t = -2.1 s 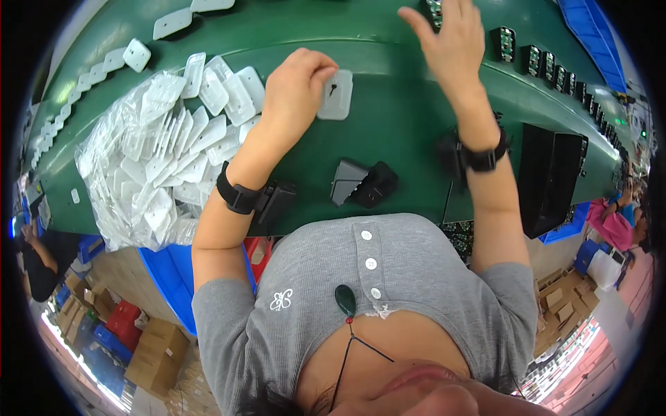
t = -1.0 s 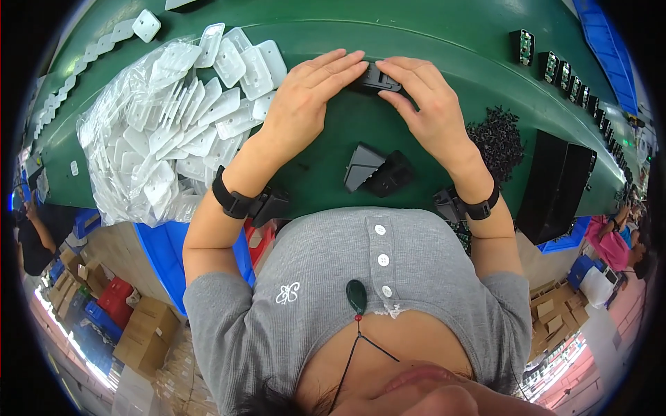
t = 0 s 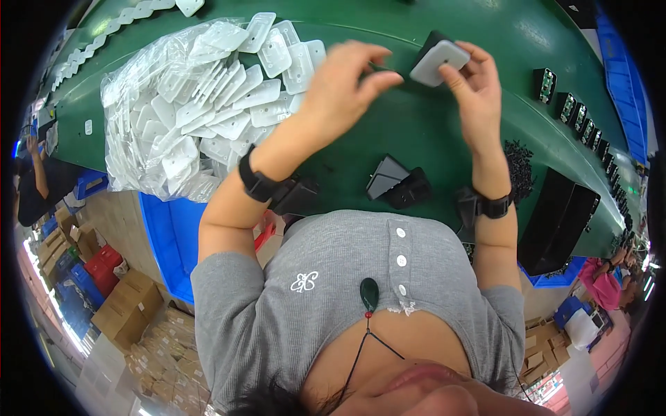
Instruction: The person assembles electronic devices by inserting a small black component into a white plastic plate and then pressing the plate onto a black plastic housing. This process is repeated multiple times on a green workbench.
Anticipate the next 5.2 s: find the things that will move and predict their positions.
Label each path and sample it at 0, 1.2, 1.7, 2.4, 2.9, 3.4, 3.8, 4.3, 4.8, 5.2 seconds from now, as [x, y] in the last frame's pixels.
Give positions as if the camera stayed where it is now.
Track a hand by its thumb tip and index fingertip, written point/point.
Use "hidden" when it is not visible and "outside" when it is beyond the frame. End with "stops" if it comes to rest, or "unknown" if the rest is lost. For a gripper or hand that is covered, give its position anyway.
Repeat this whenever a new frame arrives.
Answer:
white plastic plate: hidden [279, 29] [301, 68] [296, 53] [347, 89] [406, 97] [406, 82] [406, 85] [417, 93] [395, 86]
small black component: [330, 170] [330, 170] hidden hidden [369, 90] [409, 95] [402, 91] [401, 91] [409, 90] [398, 79]
left hand: [391, 77]/[380, 59] [272, 46]/[278, 13] [307, 79]/[305, 47] [278, 63]/[276, 50] [331, 91]/[342, 78] [398, 100]/[405, 94] [394, 95]/[396, 90] [396, 97]/[397, 96] [394, 84]/[401, 79] [400, 59]/[397, 55]
right hand: [445, 64]/[453, 39] [348, 162]/[352, 144] [325, 172]/[319, 165] [306, 152]/[300, 143] [378, 97]/[376, 90] [416, 95]/[420, 89] [409, 97]/[416, 95] [401, 97]/[409, 100] [411, 96]/[421, 96] [520, 51]/[539, 45]

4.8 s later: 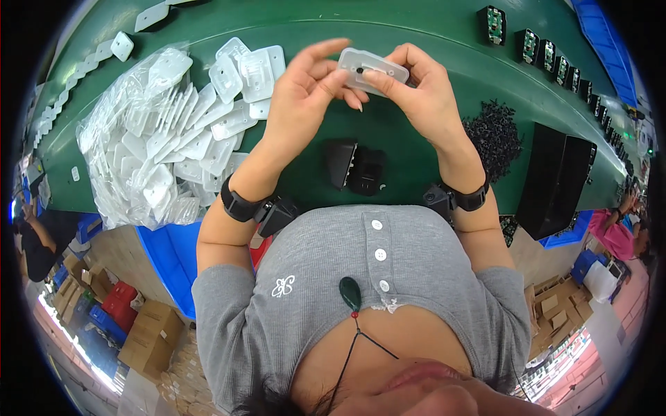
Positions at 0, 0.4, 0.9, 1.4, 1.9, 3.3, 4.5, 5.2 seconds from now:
white plastic plate: [373, 72] [352, 69] [359, 57] [355, 75] hidden hidden hidden hidden
small black component: [360, 71] [353, 62] [358, 54] hidden hidden hidden hidden hidden
black plastic housing: [492, 26] [492, 26] [451, 58] [370, 68] [352, 64] hidden hidden hidden
white plastic plate: hidden hidden hidden hidden hidden [234, 74] [391, 86] [382, 73]
small black component: hidden hidden hidden hidden hidden hidden [411, 83] [382, 82]
left hand: [346, 68]/[353, 62] [352, 40]/[349, 38] [356, 81]/[347, 55] [324, 70]/[357, 47] [332, 92]/[353, 60] [238, 76]/[214, 55] [384, 87]/[393, 76] [368, 82]/[368, 53]
right hand: [366, 77]/[379, 74] [480, 7]/outside [456, 68]/[475, 49] [398, 77]/[388, 47] [388, 79]/[371, 51] outside [417, 85]/[416, 78] [391, 88]/[398, 83]

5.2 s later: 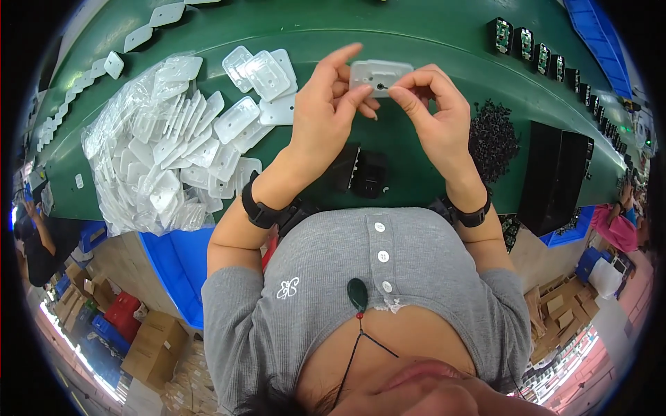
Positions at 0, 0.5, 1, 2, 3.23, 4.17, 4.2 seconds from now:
white plastic plate: [381, 78] [375, 77] [389, 92] [364, 78] hidden outside outside
small black component: [381, 86] [371, 83] [377, 92] [366, 72] hidden hidden hidden
black plastic housing: [501, 35] [501, 35] [501, 35] [505, 24] [388, 83] outside outside
left hand: [368, 87]/[367, 60] [367, 86]/[366, 87] [370, 94]/[371, 90] [371, 54]/[367, 45] [348, 88]/[380, 69] [283, 71]/[247, 67] [282, 76]/[245, 71]
right hand: [390, 92]/[396, 87] [376, 88]/[384, 85] [382, 98]/[398, 93] [473, 18]/[490, 15] [400, 93]/[391, 69] outside outside

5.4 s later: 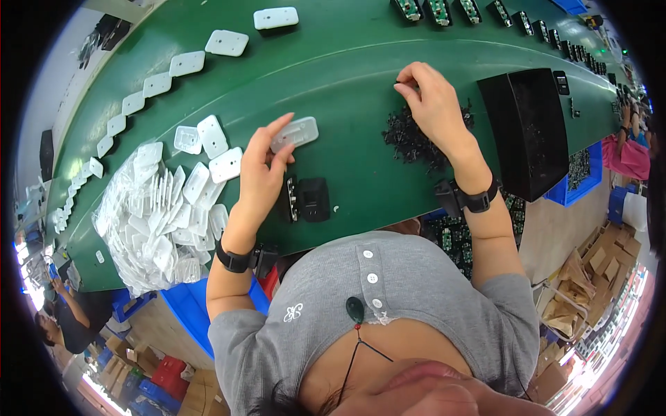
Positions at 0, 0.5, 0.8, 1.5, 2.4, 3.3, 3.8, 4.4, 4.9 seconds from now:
white plastic plate: [295, 134] [344, 117] [305, 116] [276, 123] [290, 122] [306, 114] [310, 117] [315, 120] [320, 19]
small black component: [396, 82] [351, 105] [310, 122] [273, 132] [285, 117] [309, 111] hidden hidden hidden
black plastic housing: [408, 9] [408, 9] [408, 9] [408, 9] hidden [344, 85] [300, 117] [309, 104] hidden
left hand: [289, 145]/[290, 113] [337, 117]/[343, 102] [305, 127]/[310, 118] [269, 140]/[268, 137] [271, 103]/[275, 101] [287, 123]/[290, 97] [273, 127]/[292, 99] [299, 117]/[293, 92] [210, 123]/[203, 112]
right hand: [399, 83]/[405, 80] [360, 107]/[358, 95] [323, 122]/[326, 114] [283, 137]/[293, 134] [338, 31]/outside [360, 94]/[348, 65] [320, 125]/[302, 101] [320, 107]/[314, 78] [312, 8]/outside

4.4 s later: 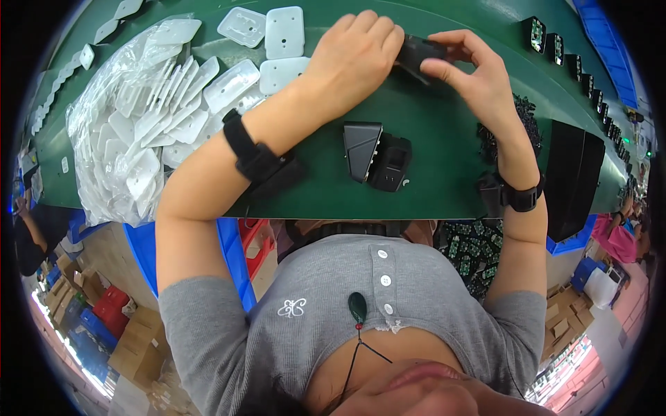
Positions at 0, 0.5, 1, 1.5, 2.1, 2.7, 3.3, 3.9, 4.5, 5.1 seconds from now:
white plastic plate: [412, 75] outside hidden hidden hidden hidden hidden hidden hidden hidden
white plastic plate: [241, 26] [245, 31] [248, 36] [228, 43] [384, 52] [405, 57] [415, 45] [411, 59] [376, 58] [409, 64]
small black component: hidden hidden hidden hidden [462, 58] [401, 53] [407, 52] [396, 56] [374, 49] [410, 62]
black plastic housing: [534, 34] [534, 34] [534, 34] [534, 34] [534, 34] [534, 34] [534, 34] [534, 34] [534, 34] [480, 72]
left hand: [392, 63]/[400, 34] [281, 20]/[279, 3] [250, 50]/[256, 17] [227, 50]/[229, 23] [363, 44]/[375, 35] [395, 63]/[404, 46] [402, 57]/[397, 55] [395, 61]/[388, 60] [376, 26]/[374, 26] [384, 73]/[396, 42]
right hand: [430, 64]/[432, 34] outside outside [518, 78]/[520, 73] [469, 65]/[465, 53] [416, 61]/[414, 55] [410, 60]/[418, 59] [409, 70]/[436, 51] [489, 1]/outside [479, 75]/[496, 50]

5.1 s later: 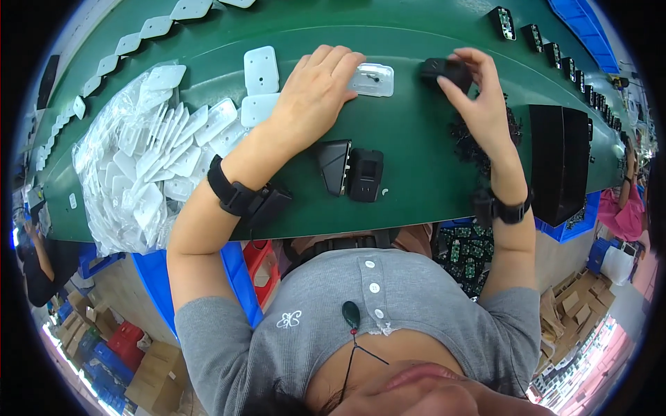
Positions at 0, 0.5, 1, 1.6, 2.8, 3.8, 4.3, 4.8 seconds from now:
white plastic plate: [371, 80] [356, 92] hidden hidden hidden hidden hidden hidden
black plastic housing: [445, 74] [371, 84] [363, 78] hidden hidden hidden hidden hidden
white plastic plate: [261, 70] [261, 70] [261, 70] hidden [307, 71] [352, 89] [347, 102] [352, 77]
small black component: hidden hidden hidden hidden hidden [415, 83] [357, 86] [353, 82]
left hand: [353, 93]/[358, 62] [325, 89]/[358, 62] [344, 96]/[361, 67] [298, 78]/[292, 52] [288, 72]/[287, 67] [343, 85]/[345, 75] [347, 96]/[351, 88] [342, 89]/[344, 77]
right hand: [443, 77]/[455, 49] [389, 90]/[383, 64] [387, 91]/[380, 67] outside [475, 86]/[485, 84] [424, 79]/[423, 78] [361, 91]/[365, 82] [365, 91]/[372, 87]

